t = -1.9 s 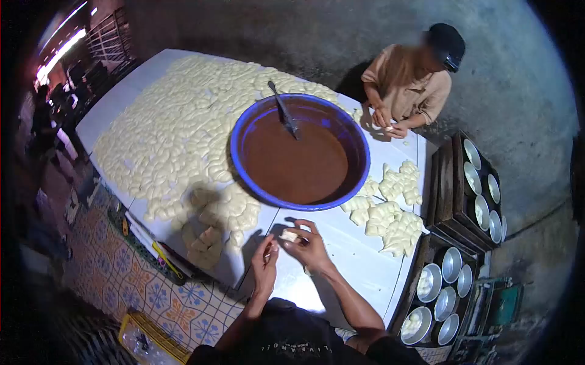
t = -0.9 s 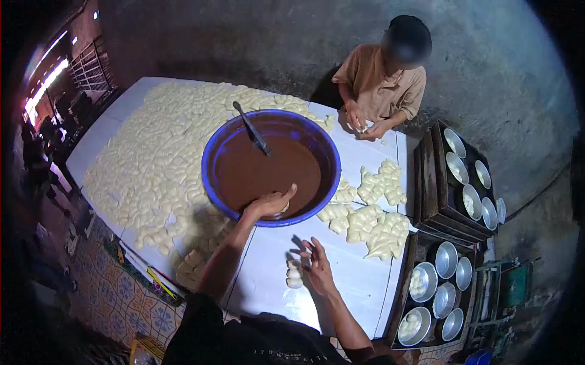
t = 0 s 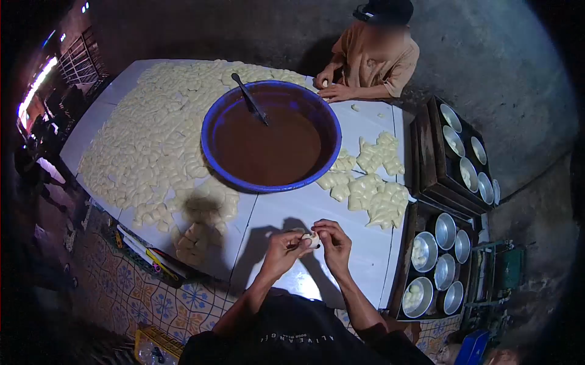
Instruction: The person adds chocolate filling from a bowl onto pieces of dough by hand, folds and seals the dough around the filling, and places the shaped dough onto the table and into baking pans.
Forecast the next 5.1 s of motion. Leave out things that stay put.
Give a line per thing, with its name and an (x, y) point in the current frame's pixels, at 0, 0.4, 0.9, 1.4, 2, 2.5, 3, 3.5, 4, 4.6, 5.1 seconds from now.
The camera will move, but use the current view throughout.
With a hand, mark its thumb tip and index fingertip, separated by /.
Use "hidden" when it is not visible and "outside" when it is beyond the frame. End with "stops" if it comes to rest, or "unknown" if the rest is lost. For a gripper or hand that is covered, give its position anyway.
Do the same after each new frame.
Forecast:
dough piece: (311, 240) (305, 249) (298, 233) (298, 233) (298, 233) hidden hidden hidden hidden hidden hidden
dough piece: hidden hidden hidden (218, 239) (281, 236) (300, 242) (294, 158) (308, 210) (311, 241) (307, 245) (299, 229)
left hand: (309, 238)/(310, 236) (308, 256)/(301, 231) (220, 246)/(216, 238) (223, 244)/(211, 234) (282, 238)/(277, 226) (300, 241)/(300, 237) (286, 140)/(294, 152) (278, 178)/(308, 194) (306, 241)/(305, 233) (301, 241)/(293, 217) (291, 238)/(278, 226)
right hand: (316, 233)/(313, 228) (308, 255)/(306, 244) (311, 241)/(309, 230) (226, 234)/(229, 231) (354, 249)/(362, 235) (306, 231)/(299, 220) (322, 229)/(322, 196) (320, 216)/(309, 213) (314, 238)/(313, 230) (307, 246)/(304, 233) (337, 237)/(338, 223)

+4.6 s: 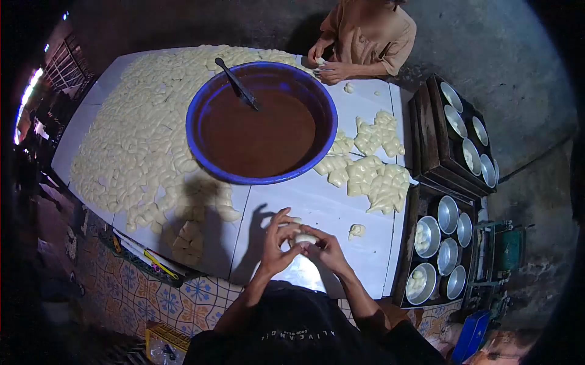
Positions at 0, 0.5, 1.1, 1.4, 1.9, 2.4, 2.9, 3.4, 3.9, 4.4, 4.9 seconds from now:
dough piece: (305, 239) (296, 222) (296, 222) (296, 222) (296, 222) hidden hidden hidden hidden hidden hidden
dough piece: (356, 231) (356, 231) (306, 234) (310, 241) (285, 162) (300, 210) (296, 240) (275, 243) hidden hidden hidden
bunch of filled dough buns: (298, 237) (298, 237) (298, 237) (298, 237) (298, 237) (298, 237) (297, 236) (296, 234) (295, 233) (395, 254) (450, 249)
left hand: (299, 236)/(289, 211) (288, 231)/(274, 218) (308, 238)/(308, 230) (282, 229)/(303, 225) (301, 142)/(282, 163) (288, 201)/(297, 201) (297, 235)/(297, 232) (262, 249)/(251, 236) (276, 231)/(271, 220) (322, 247)/(325, 235) (313, 266)/(314, 260)
right hand: (306, 240)/(302, 225) (337, 227)/(337, 212) (314, 232)/(309, 222) (299, 243)/(295, 217) (323, 219)/(322, 191) (307, 221)/(306, 207) (299, 241)/(295, 232) (281, 247)/(263, 230) (294, 250)/(283, 228) (401, 261)/(411, 240) (454, 253)/(466, 242)

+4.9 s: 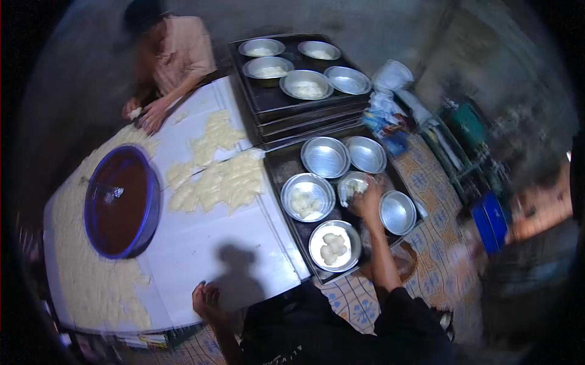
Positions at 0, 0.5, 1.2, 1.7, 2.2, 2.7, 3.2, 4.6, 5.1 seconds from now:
dough piece: hidden hidden (209, 285) (200, 268) stops
dough piece: hidden hidden (161, 273) (185, 298) (156, 316) (163, 295) (172, 273) stops
dough piece: hidden hidden hidden hidden (222, 246) (201, 281) (215, 264) (229, 232) (229, 232)
left hand: (195, 287)/(201, 281) (156, 310)/(154, 306) (144, 273)/(146, 272) (166, 305)/(169, 302) (145, 313)/(144, 312) (169, 300)/(146, 274) (155, 288)/(160, 289) (133, 299)/(124, 295) (144, 310)/(135, 310)
right hand: (357, 192)/(365, 171) (178, 285)/(173, 278) (182, 285)/(180, 282) (145, 289)/(147, 277) (190, 249)/(189, 248) (169, 284)/(166, 277) (191, 272)/(187, 268) (160, 259)/(158, 254) (136, 268)/(135, 264)

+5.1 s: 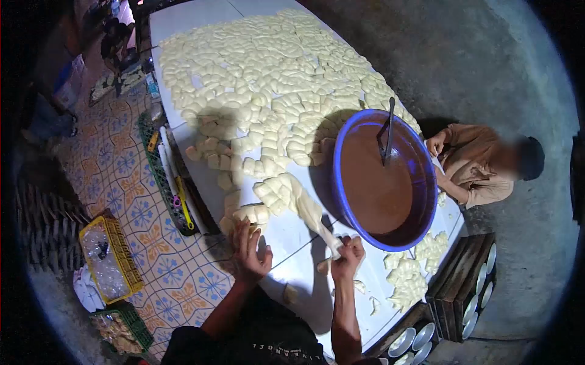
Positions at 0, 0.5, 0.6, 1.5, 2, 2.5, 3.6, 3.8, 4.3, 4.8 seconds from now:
dough piece: (335, 245) (355, 264) stops
dough piece: hidden hidden hidden (340, 280) (364, 308) stops
dough piece: hidden hidden hidden (303, 239) (303, 249) (316, 280) (308, 250) (343, 288) (351, 301) hidden
left hand: (266, 245)/(258, 228) (265, 246)/(259, 232) (266, 246)/(260, 233) (327, 275)/(335, 263) (297, 239)/(307, 243) (316, 274)/(317, 279) (307, 247)/(312, 231) (349, 293)/(347, 258) (353, 296)/(357, 294) (404, 231)/(380, 221)
right hand: (338, 243)/(346, 244) (353, 266)/(356, 258) (334, 248)/(340, 236) (341, 290)/(346, 280) (359, 304)/(370, 297) (357, 282)/(358, 277) (339, 313)/(342, 304) (347, 293)/(356, 281) (360, 305)/(356, 284) (389, 297)/(387, 268)

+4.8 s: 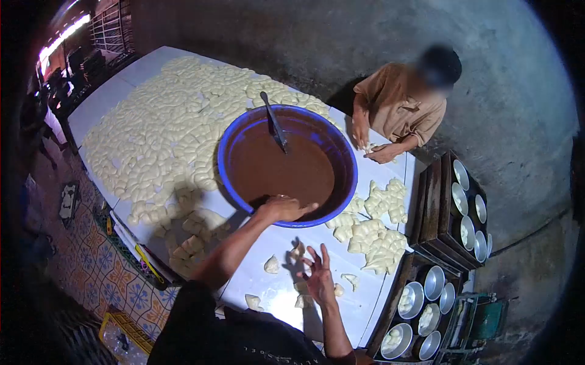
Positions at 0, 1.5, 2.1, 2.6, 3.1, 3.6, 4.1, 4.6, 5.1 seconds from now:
dough piece: (271, 265) (271, 265) (268, 267) (287, 278) (298, 187) (294, 255) (289, 276) (271, 286) (266, 276)
dough piece: hidden (278, 287) (265, 286) stops
left hand: (316, 201)/(295, 203) (278, 293)/(275, 280) (250, 274)/(250, 268) (286, 276)/(287, 275) (312, 187)/(302, 190) (276, 222)/(297, 238) (284, 282)/(285, 270) (271, 290)/(269, 261) (237, 267)/(237, 257)
right hand: (327, 269)/(322, 242) (280, 291)/(281, 272) (266, 270)/(265, 258) (295, 270)/(290, 259) (318, 277)/(318, 241) (308, 260)/(298, 253) (293, 278)/(294, 270) (274, 292)/(272, 270) (294, 257)/(296, 244)

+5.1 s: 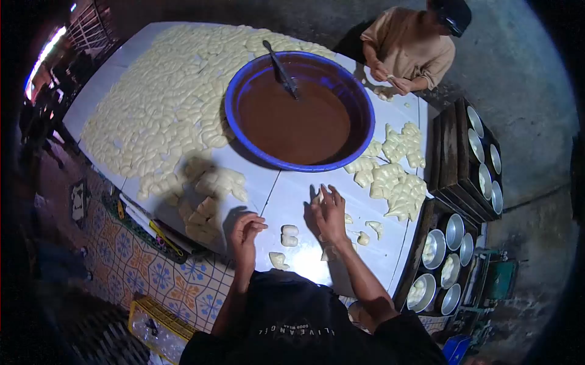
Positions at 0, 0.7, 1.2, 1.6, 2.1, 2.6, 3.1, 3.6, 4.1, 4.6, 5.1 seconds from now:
dough piece: (319, 196) (321, 224) (344, 191) (328, 201) (311, 210) (310, 235) (288, 221) (292, 220) (297, 219) (302, 217) hidden
dough piece: (330, 233) (330, 233) (330, 233) (330, 233) (330, 233) (330, 233) (330, 233) (323, 231) (325, 236) (325, 142) (319, 205)
left hand: (259, 223)/(257, 213) (311, 226)/(312, 221) (287, 165)/(337, 174) (336, 137)/(314, 155) (314, 214)/(313, 201) (309, 231)/(303, 231) (266, 223)/(258, 207) (299, 225)/(301, 214) (316, 227)/(321, 226) (337, 132)/(316, 138) (296, 174)/(320, 189)
right hand: (317, 206)/(318, 191) (321, 229)/(320, 208) (343, 221)/(327, 196) (340, 212)/(336, 195) (316, 227)/(318, 214) (309, 237)/(308, 228) (292, 222)/(287, 210) (319, 234)/(321, 223) (321, 229)/(314, 213) (352, 220)/(348, 189) (330, 211)/(323, 208)

